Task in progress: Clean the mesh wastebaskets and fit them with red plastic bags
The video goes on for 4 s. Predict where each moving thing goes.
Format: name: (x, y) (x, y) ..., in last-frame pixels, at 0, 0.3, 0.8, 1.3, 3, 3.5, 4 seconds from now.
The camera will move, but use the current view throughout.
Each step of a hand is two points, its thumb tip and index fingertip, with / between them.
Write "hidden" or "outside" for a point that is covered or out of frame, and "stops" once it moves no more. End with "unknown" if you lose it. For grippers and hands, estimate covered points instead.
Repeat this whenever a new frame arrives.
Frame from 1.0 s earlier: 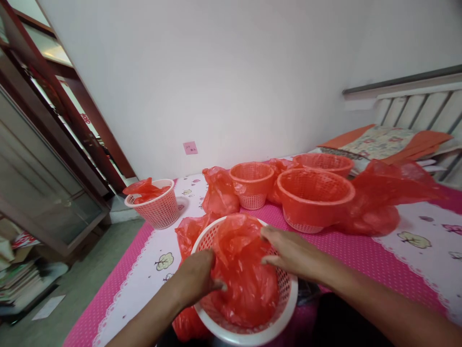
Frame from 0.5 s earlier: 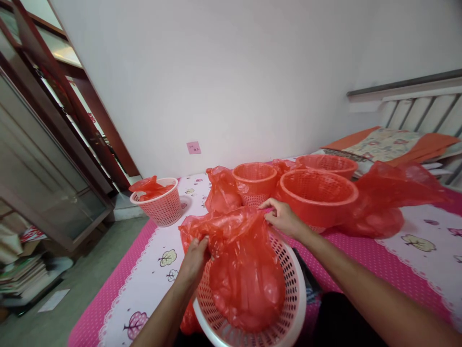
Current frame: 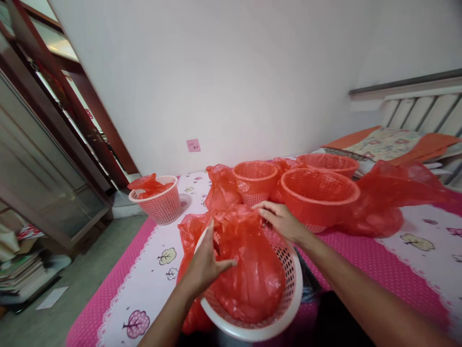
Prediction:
white mesh wastebasket: (248, 282) (248, 282) (248, 282) (249, 283) hidden (126, 239) (129, 238)
filled red plastic bag: (245, 268) (247, 274) (247, 288) (250, 285) hidden (126, 232) (126, 231)
left hand: (229, 251)/(219, 221) (216, 230)/(220, 234) (243, 252)/(248, 250) (234, 293)/(253, 274) unknown
right hand: (255, 215)/(249, 212) (251, 231)/(244, 229) (252, 246)/(240, 229) (279, 242)/(268, 221) (324, 301)/(323, 292) stops

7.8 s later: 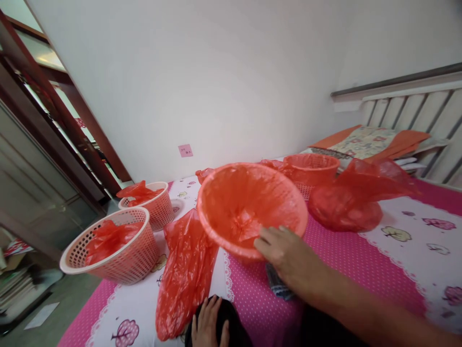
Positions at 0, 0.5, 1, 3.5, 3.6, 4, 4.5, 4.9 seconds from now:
white mesh wastebasket: (252, 212) (242, 256) (239, 260) (244, 274) (244, 273) (245, 275) stops
empty red plastic liner bag: (252, 209) (242, 252) (239, 256) (242, 272) stops
left hand: (219, 319)/(221, 299) (210, 286)/(216, 284) (219, 287)/(220, 282) (201, 276)/(201, 266) (199, 273)/(198, 263) (193, 249)/(189, 252) unknown
right hand: (264, 248)/(262, 258) (248, 306)/(232, 289) (296, 258)/(287, 262) (265, 293)/(266, 307) (266, 296)/(267, 309) (267, 297)/(265, 307) (269, 300)/(267, 314) (269, 300)/(268, 316)

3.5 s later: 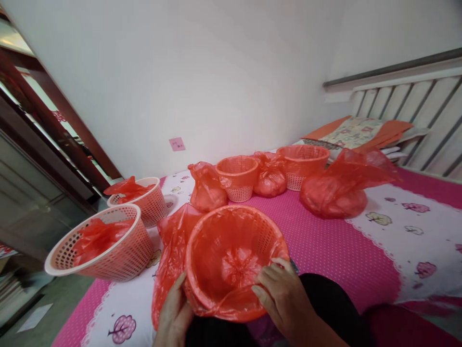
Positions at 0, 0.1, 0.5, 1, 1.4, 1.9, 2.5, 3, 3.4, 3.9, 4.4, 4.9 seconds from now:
white mesh wastebasket: (237, 264) (237, 263) (237, 265) (239, 268) (239, 267) (241, 268) (232, 260) (240, 249) stops
empty red plastic liner bag: (235, 262) (236, 262) (233, 264) (236, 266) (235, 265) (238, 266) (235, 258) (233, 252) (237, 247) (238, 243) (232, 237) (235, 237)
left hand: (195, 269)/(195, 260) (193, 266)/(192, 256) (185, 244)/(181, 247) unknown
right hand: (257, 281)/(258, 294) (258, 284)/(259, 296) (259, 284)/(258, 294) (261, 287)/(259, 300) (261, 287)/(260, 302) (262, 287)/(255, 294) (263, 225)/(260, 231) (265, 202)/(268, 206) (262, 200)/(261, 203) (251, 198)/(258, 206) (261, 188)/(256, 185) (286, 179)/(290, 169)

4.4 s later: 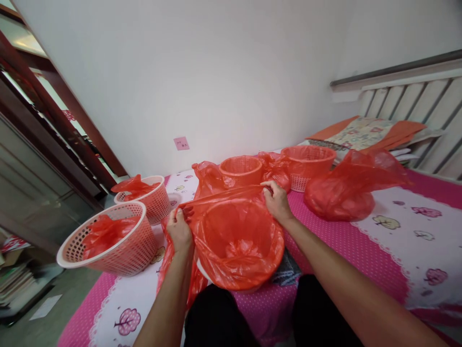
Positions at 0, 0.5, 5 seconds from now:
empty red plastic liner bag: (235, 236) (238, 237) (173, 245)
right hand: (265, 188)/(260, 185) (291, 180)/(295, 170) (194, 178)/(202, 173)

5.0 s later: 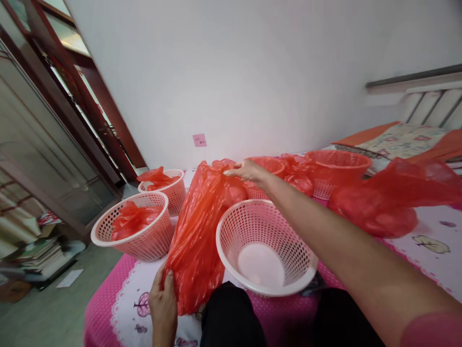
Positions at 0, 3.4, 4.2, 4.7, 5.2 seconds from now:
empty red plastic liner bag: (199, 236) (206, 255) stops
large filled red plastic bag: (383, 200) (267, 233) (271, 226) (256, 238) (255, 237)
left hand: (170, 269)/(169, 260) (235, 214)/(229, 206) (204, 201)/(200, 203) (225, 207)/(220, 209) (234, 226)/(224, 201)
right hand: (222, 172)/(229, 168) (307, 175)/(306, 180) (320, 219)/(323, 224) unknown

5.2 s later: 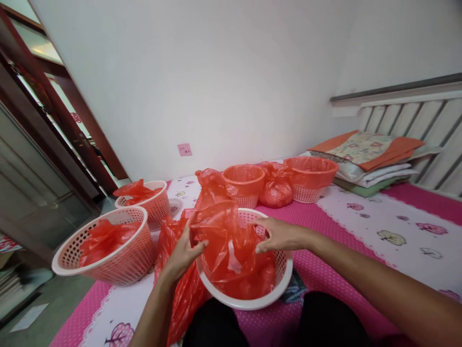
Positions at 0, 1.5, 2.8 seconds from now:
large filled red plastic bag: (232, 251) (247, 258) (242, 265)
left hand: (211, 241)/(203, 214) (240, 266)/(243, 257) (213, 282)/(213, 276)
right hand: (255, 258)/(240, 229) (265, 248)/(259, 236) (277, 246)/(276, 228)

